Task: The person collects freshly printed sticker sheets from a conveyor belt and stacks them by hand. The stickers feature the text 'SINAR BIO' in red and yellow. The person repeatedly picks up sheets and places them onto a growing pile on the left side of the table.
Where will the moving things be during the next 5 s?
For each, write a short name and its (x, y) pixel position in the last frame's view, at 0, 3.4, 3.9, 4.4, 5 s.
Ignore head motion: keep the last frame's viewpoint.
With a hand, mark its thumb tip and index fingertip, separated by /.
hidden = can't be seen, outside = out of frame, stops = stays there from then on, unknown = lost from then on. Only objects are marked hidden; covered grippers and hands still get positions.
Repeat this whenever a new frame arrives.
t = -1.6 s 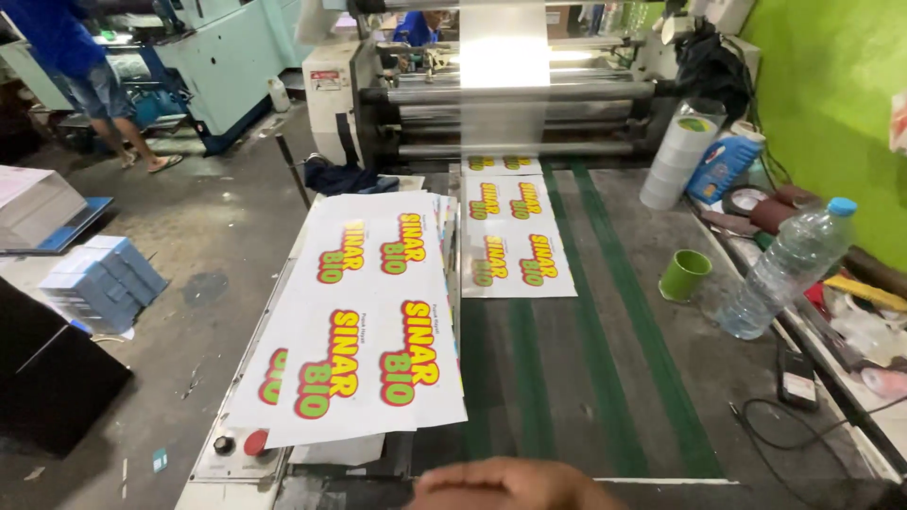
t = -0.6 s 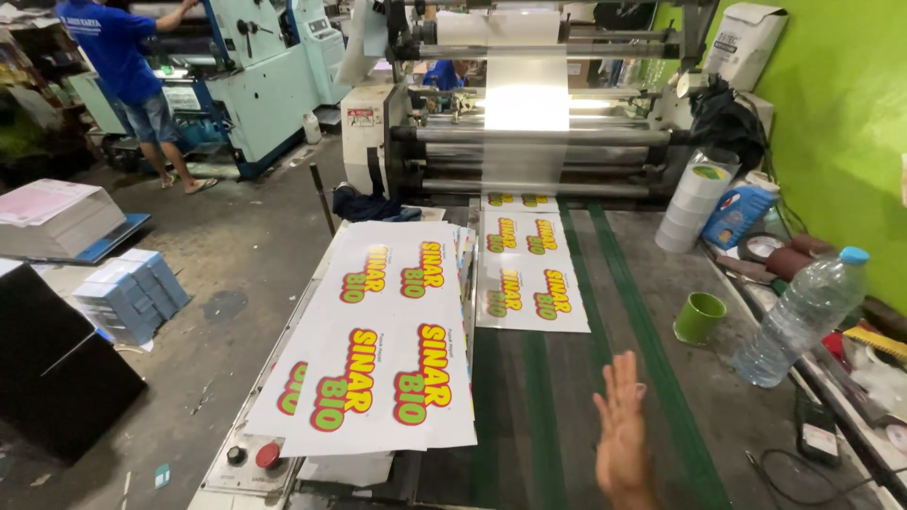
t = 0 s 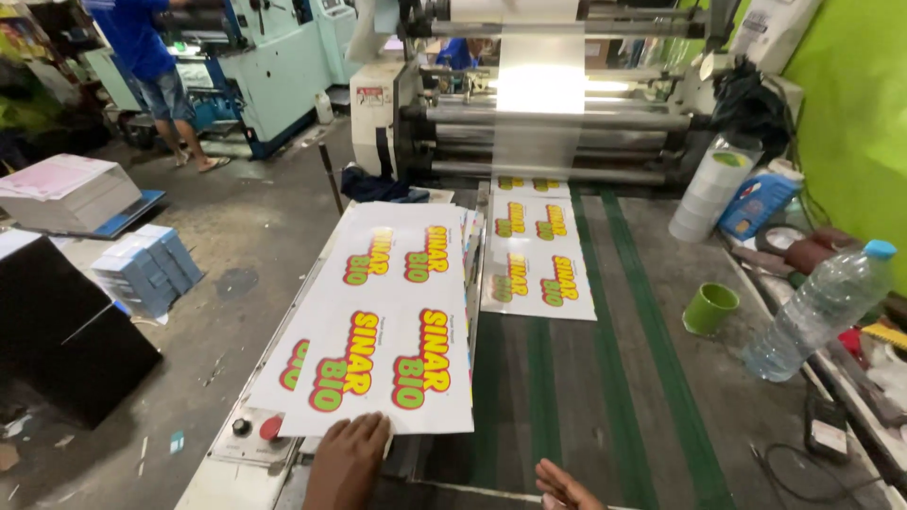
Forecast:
SINAR BIO sticker sheet: (388, 303) hidden hidden (559, 415) (550, 374)
black control knob: (241, 426) (239, 444) (237, 442) (241, 443) (268, 419)
left hand: (384, 450)/(385, 419) (248, 438)/(233, 438) (249, 437)/(228, 443) (250, 435)/(236, 441) (357, 437)/(332, 397)

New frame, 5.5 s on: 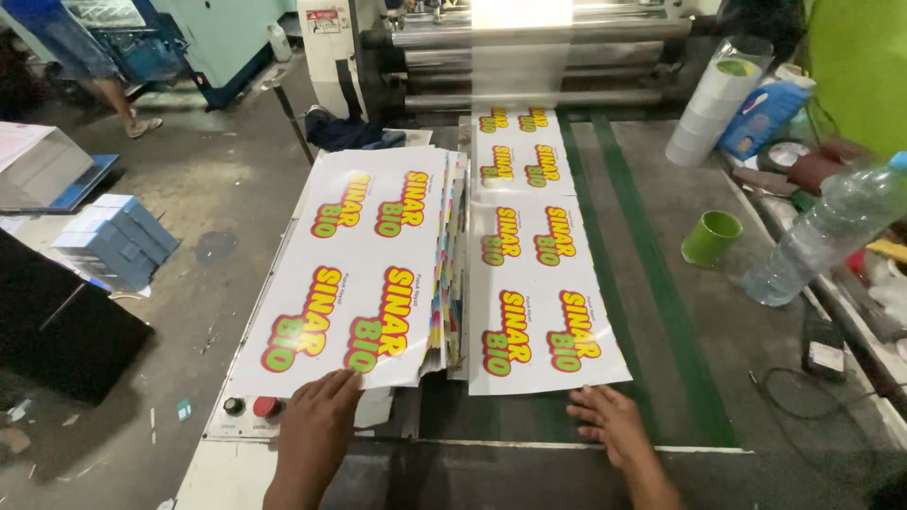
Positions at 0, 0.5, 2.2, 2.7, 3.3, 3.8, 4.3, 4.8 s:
SINAR BIO sticker sheet: (536, 283) (518, 182) stops
SINAR BIO sticker sheet: (357, 255) (392, 288) hidden hidden (551, 353) (537, 313) (529, 152) (529, 152)
left hand: (353, 396)/(354, 374) (442, 429)/(442, 402) (239, 406)/(226, 413) (242, 409)/(223, 418) (229, 413)/(200, 423) (384, 394)/(357, 351) (363, 382)/(362, 372) (374, 367)/(370, 356)
right hand: (588, 389)/(582, 390) (522, 438)/(514, 422) unknown

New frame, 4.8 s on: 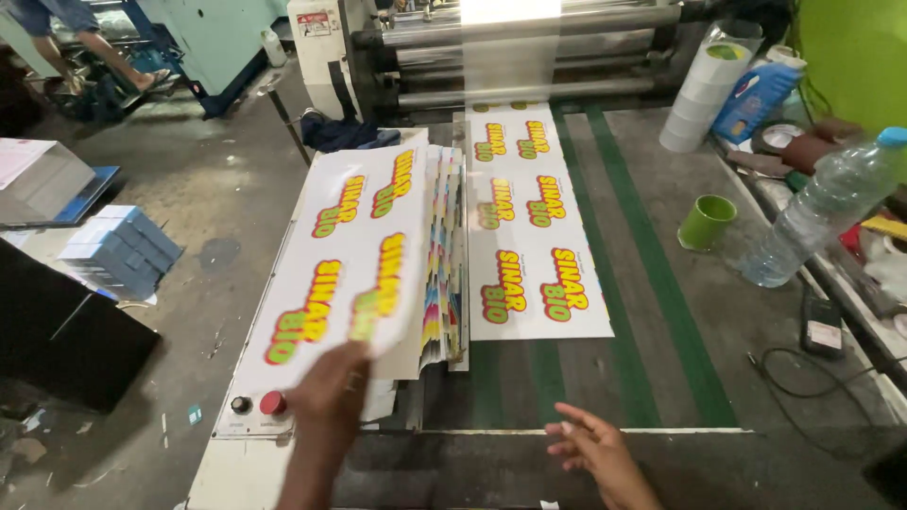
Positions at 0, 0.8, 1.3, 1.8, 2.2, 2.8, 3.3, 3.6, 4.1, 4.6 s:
SINAR BIO sticker sheet: (347, 255) (446, 307) (556, 318) (546, 339) (533, 308) (469, 164) stops
SINAR BIO sticker sheet: hidden (324, 247) (354, 249) (355, 253) (357, 259) (387, 286) (428, 300) (479, 322) (548, 348) (550, 351)
SINAR BIO sticker sheet: hidden hidden hidden hidden hidden (327, 251) (327, 251) (327, 251) (356, 245) (350, 251)
left hand: (366, 361)/(362, 350) (481, 431)/(478, 401) (364, 391)/(356, 363) (362, 379)/(358, 364) (371, 376)/(366, 363) (458, 416)/(456, 398) (486, 428)/(469, 400) (385, 372)/(374, 351) (371, 389)/(363, 370) (367, 378)/(362, 364)
right hand: (568, 426)/(561, 409) (558, 421)/(551, 422) (645, 469)/(637, 460) (636, 485)/(632, 471) (619, 428)/(615, 429) (548, 430)/(540, 413) (547, 422)/(539, 426) (605, 447)/(596, 440) (654, 484)/(649, 466) (650, 496)/(650, 481)

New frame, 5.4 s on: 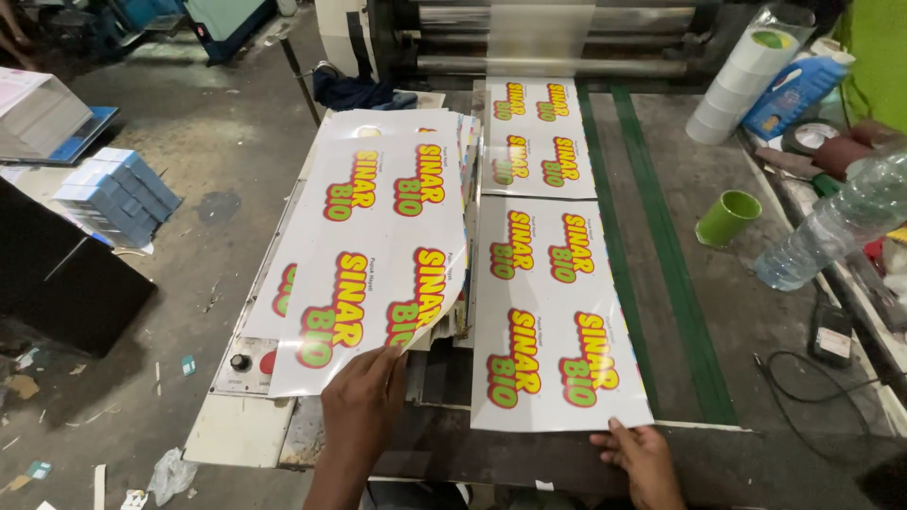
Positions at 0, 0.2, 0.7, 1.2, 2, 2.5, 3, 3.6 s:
SINAR BIO sticker sheet: (547, 297) (546, 282) (565, 157) stops
SINAR BIO sticker sheet: (377, 244) (371, 244) (455, 270) (511, 296) (580, 338) (571, 335) (560, 331) (568, 121)
SINAR BIO sticker sheet: (276, 290) (276, 290) (276, 290) (276, 290) (375, 226) (374, 228) (375, 233) (383, 240)
left hand: (400, 360)/(396, 350) (400, 361)/(394, 349) (489, 407)/(488, 388) (474, 397)/(465, 363) (383, 354)/(379, 336) (403, 348)/(398, 333) (407, 353)/(403, 339) (417, 366)/(413, 349)
right hand: (614, 423)/(609, 418) (615, 401)/(608, 401) (554, 420)/(544, 401) (577, 423)/(572, 408) (639, 476)/(643, 459) unknown

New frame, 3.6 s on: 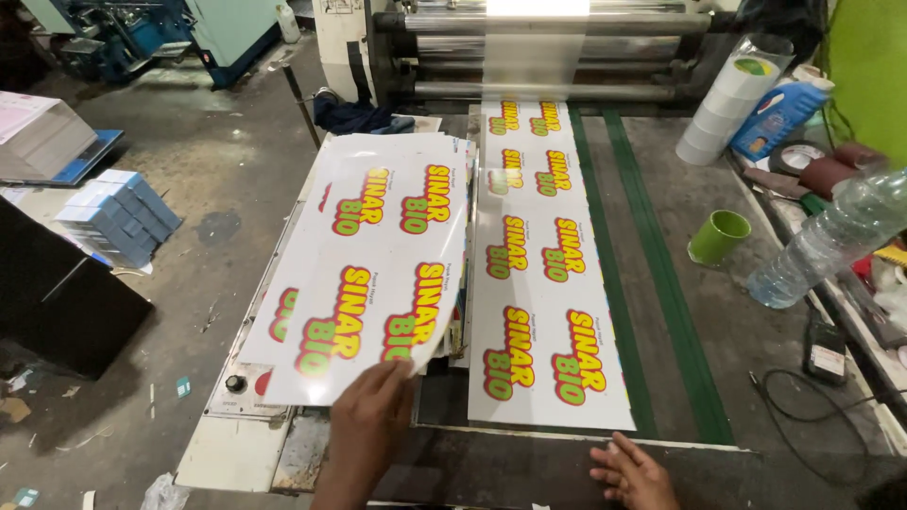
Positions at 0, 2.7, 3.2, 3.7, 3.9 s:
SINAR BIO sticker sheet: (376, 258) hidden (548, 303) (540, 137) (540, 137)
SINAR BIO sticker sheet: (274, 319) (383, 255) (385, 255) (441, 277) (455, 289)
left hand: (411, 382)/(407, 366) (412, 374)/(406, 362) (412, 371)/(407, 359) (495, 416)/(496, 395) (527, 444)/(519, 415)

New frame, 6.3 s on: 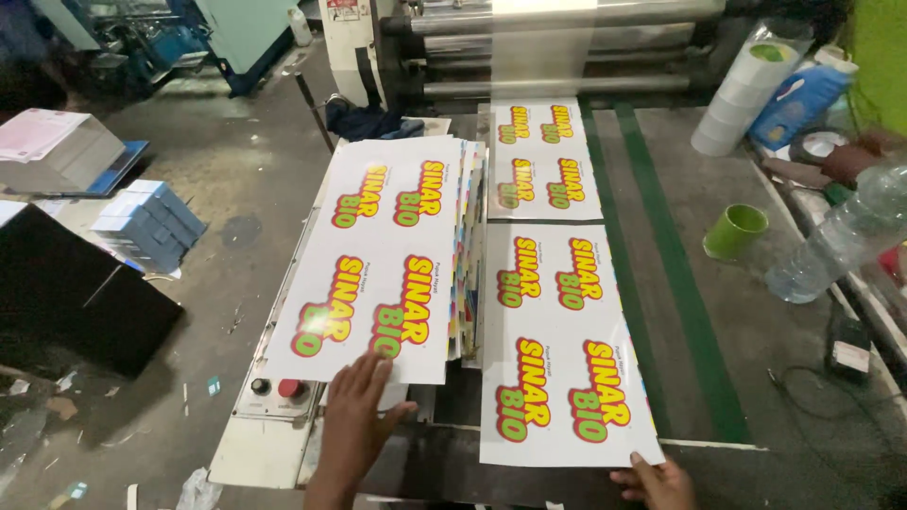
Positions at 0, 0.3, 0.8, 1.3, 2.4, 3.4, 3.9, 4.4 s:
SINAR BIO sticker sheet: (558, 329) (570, 299) (600, 237) stops
SINAR BIO sticker sheet: (371, 246) (379, 248) (401, 272) (448, 300) (576, 336) (549, 285) (548, 229) (548, 229)
SINAR BIO sticker sheet: hidden hidden (373, 263) (373, 263) (422, 207) (367, 216) (413, 255) (468, 294)
left hand: (398, 397)/(378, 362) (400, 381)/(398, 362) (456, 385)/(454, 372) (535, 437)/(530, 408) (403, 340)/(399, 333) (389, 336)/(384, 325) (504, 399)/(503, 379) (489, 402)/(488, 382)
right hand: (634, 456)/(633, 446) (624, 409)/(620, 410) (574, 414)/(568, 401) (537, 408)/(523, 407) (642, 465)/(650, 448) (618, 404)/(613, 404) (565, 411)/(555, 398) (598, 421)/(591, 411)

